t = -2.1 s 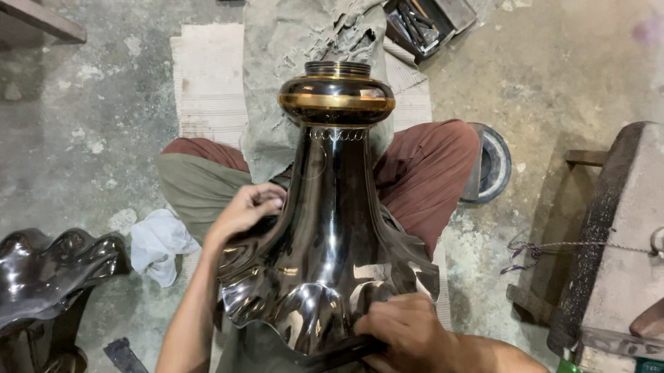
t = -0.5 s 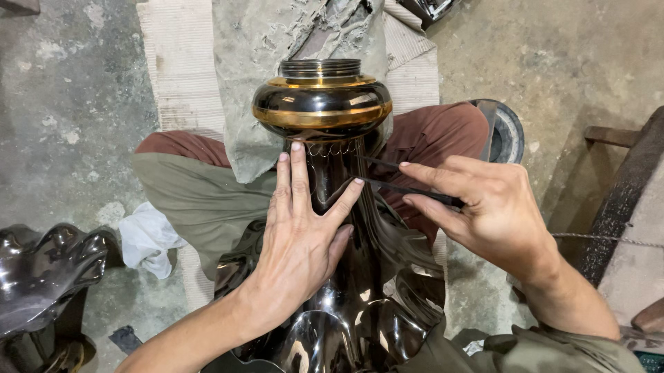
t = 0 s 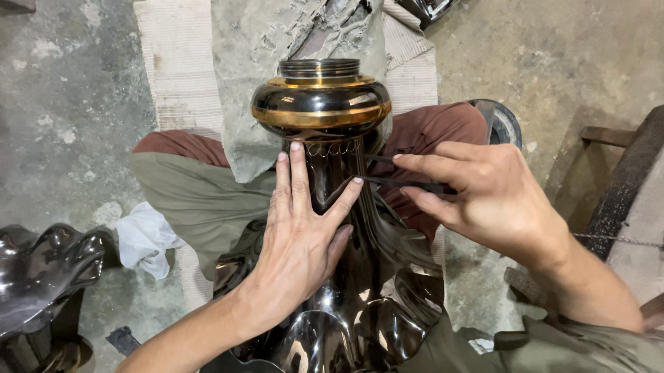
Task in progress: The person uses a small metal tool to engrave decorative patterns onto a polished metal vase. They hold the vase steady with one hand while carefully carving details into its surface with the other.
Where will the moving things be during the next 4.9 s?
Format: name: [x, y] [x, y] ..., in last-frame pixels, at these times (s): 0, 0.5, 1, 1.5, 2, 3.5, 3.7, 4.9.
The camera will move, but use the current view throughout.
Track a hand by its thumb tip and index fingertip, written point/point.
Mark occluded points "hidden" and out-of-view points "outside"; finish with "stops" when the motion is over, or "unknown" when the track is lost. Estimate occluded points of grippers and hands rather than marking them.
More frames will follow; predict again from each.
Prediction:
dark metal two-pronged divider tool: [417, 180] [352, 180] [350, 183] hidden hidden [372, 176] [370, 176] [464, 210]
left hand: [346, 230]/[359, 178] [339, 245]/[340, 202] [339, 244]/[312, 216] [339, 246]/[311, 219] [338, 246]/[309, 221] [342, 255]/[349, 184] [343, 255]/[351, 184] [293, 313]/[273, 241]
right hand: [411, 193]/[402, 164] [392, 174]/[372, 176] [386, 181]/[367, 181] [391, 175]/[380, 171] [384, 180]/[366, 178] [410, 160]/[398, 157] [409, 157]/[401, 159] [444, 255]/[436, 212]

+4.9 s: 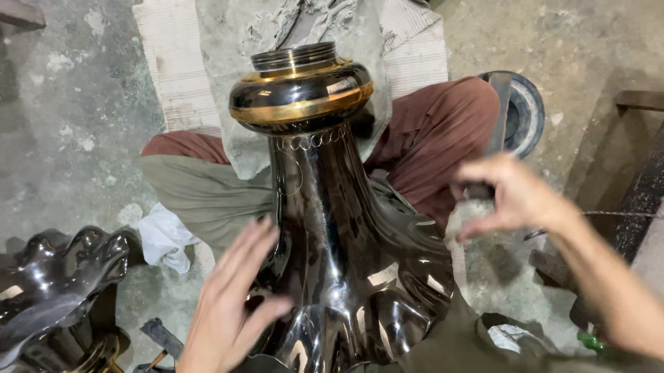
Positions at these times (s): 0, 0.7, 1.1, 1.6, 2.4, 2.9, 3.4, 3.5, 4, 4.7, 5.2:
dark polished vase with gold bands and threaded end: [324, 207] [307, 200] [324, 198] [316, 210] stops
dark metal two-pronged divider tool: [472, 191] [451, 321] outside [303, 341] [415, 187] [415, 182] [410, 176] [409, 176] [362, 173] [377, 182] [387, 188]
left hand: [292, 302]/[271, 232] [204, 265]/[213, 263] [218, 184]/[227, 184] [251, 197]/[246, 178] [347, 225]/[358, 175] [346, 224]/[357, 175] [345, 225]/[357, 174] [346, 228]/[357, 175] [319, 235]/[314, 204] [323, 235]/[298, 193] [329, 236]/[305, 154]
right hand: [453, 239]/[443, 194] [428, 294]/[433, 295] [323, 361]/[312, 356] [308, 368]/[300, 335] [404, 203]/[410, 166] [403, 197]/[403, 162] [403, 191]/[398, 154] [402, 191]/[397, 153] [401, 194]/[368, 177] [394, 186]/[361, 168] [409, 217]/[378, 188]

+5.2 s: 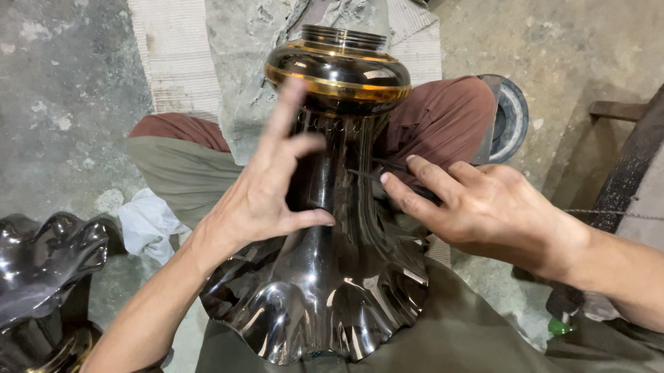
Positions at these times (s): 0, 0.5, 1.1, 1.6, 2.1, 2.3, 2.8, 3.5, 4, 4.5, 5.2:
dark metal two-pronged divider tool: [399, 176] [399, 162] [403, 156] [402, 155] [399, 155] [398, 153] [465, 179] [421, 301] outside [290, 358] [419, 168]
left hand: [338, 223]/[322, 139] [341, 230]/[314, 90] [338, 230]/[310, 94] [340, 233]/[312, 96] [340, 229]/[311, 92] [340, 229]/[312, 93] [278, 274]/[254, 166] [208, 261]/[215, 250] [233, 191]/[241, 183] [301, 213]/[268, 155] [336, 206]/[348, 171]
right hand: [419, 206]/[391, 176] [415, 189]/[397, 158] [436, 158]/[392, 156] [428, 153]/[394, 155] [419, 151]/[395, 152] [419, 148]/[394, 151] [448, 214]/[447, 176] [417, 290]/[423, 281] [338, 356]/[320, 344] [331, 357]/[320, 332] [416, 184]/[423, 148]

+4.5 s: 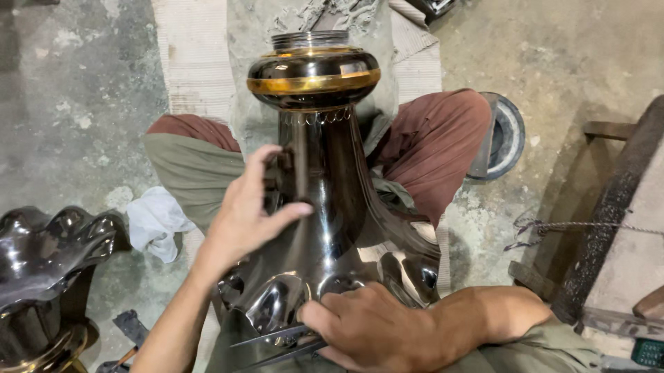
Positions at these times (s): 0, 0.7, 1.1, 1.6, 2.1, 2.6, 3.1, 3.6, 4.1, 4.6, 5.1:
dark metal two-pronged divider tool: [285, 345] [417, 165] [412, 155] [408, 149] [404, 144] [367, 149] [369, 145] [376, 166] [373, 165] [391, 161] [370, 141]
left hand: [303, 207]/[275, 151] [337, 200]/[350, 166] [340, 199]/[357, 158] [340, 199]/[357, 157] [340, 199]/[357, 157] [316, 200]/[303, 196] [335, 197]/[346, 170] [307, 193]/[295, 160] [308, 192]/[297, 156] [330, 176]/[268, 108] [328, 182]/[261, 121]
right hand: [326, 348]/[317, 320] [413, 180]/[420, 146] [406, 169]/[405, 137] [404, 165]/[400, 135] [400, 155]/[392, 131] [399, 161]/[371, 154] [412, 160]/[385, 143] [408, 191]/[373, 163] [403, 194]/[368, 162] [400, 170]/[386, 153] [410, 121]/[371, 133]

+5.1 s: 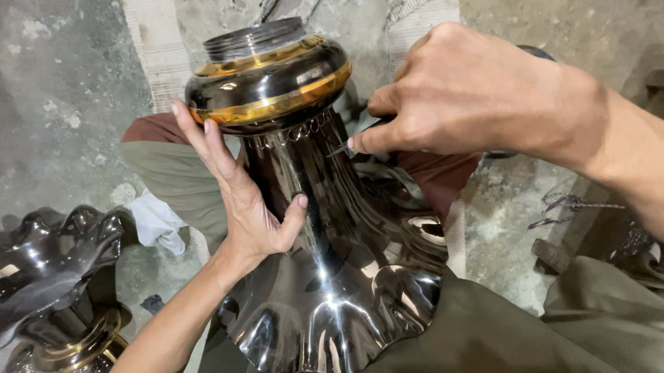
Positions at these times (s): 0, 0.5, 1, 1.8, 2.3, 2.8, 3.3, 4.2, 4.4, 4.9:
dark polished vase with gold bands and threaded end: [309, 197] [306, 197] [307, 198] [296, 188] [303, 188] [296, 207] [295, 196] [320, 193] [325, 193] [308, 205]
dark metal two-pronged divider tool: [351, 144] [361, 135] [463, 153] [434, 273] [386, 370] [370, 362] [440, 245] [468, 288] [477, 277] [443, 196]
left hand: [307, 191]/[209, 139] [310, 192]/[209, 140] [268, 239]/[210, 172] [191, 273]/[200, 261] [228, 187]/[231, 178] [276, 311]/[267, 318] [251, 300]/[244, 304] [258, 268]/[251, 258] [266, 278]/[258, 259] [280, 287]/[270, 233]
right hand: [401, 115]/[352, 134] [402, 126]/[357, 139] [451, 182]/[464, 157] [421, 256]/[420, 255] [357, 362]/[361, 345] [375, 372]/[370, 359] [417, 234]/[437, 237] [451, 274]/[453, 270] [471, 286]/[459, 262] [439, 223]/[442, 167]

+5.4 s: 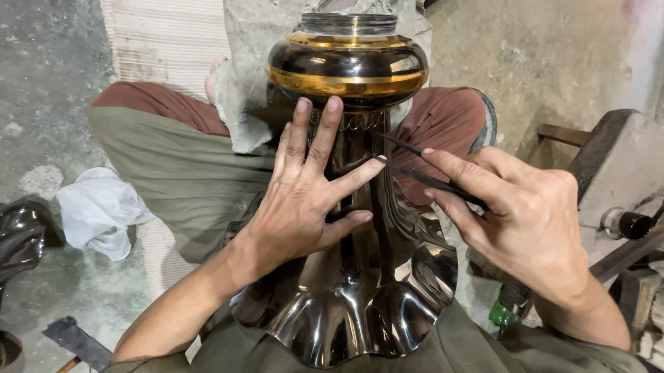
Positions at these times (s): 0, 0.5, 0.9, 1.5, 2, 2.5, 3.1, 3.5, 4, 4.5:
dark polished vase with gold bands and threaded end: [347, 193] [344, 193] [343, 193] [341, 195] [324, 198] [313, 199] [329, 195] [346, 191] stops
dark metal two-pronged divider tool: [436, 176] [425, 170] [416, 168] [407, 164] hidden hidden hidden hidden hidden [454, 157]
left hand: [373, 216]/[381, 167] [367, 217]/[379, 166] [359, 216]/[374, 165] [356, 217]/[370, 166] [333, 215]/[335, 169] [318, 219]/[308, 182] [325, 212]/[332, 181] [310, 199]/[308, 180] [297, 201]/[295, 177] [216, 238]/[234, 218]
right hand: [436, 196]/[432, 149] [426, 199]/[426, 147] [421, 195]/[416, 154] [428, 192]/[407, 146] [393, 160]/[408, 180] [372, 172]/[382, 169] [381, 185]/[389, 182] [398, 161]/[397, 153] [399, 164]/[387, 157] [453, 180]/[460, 148]

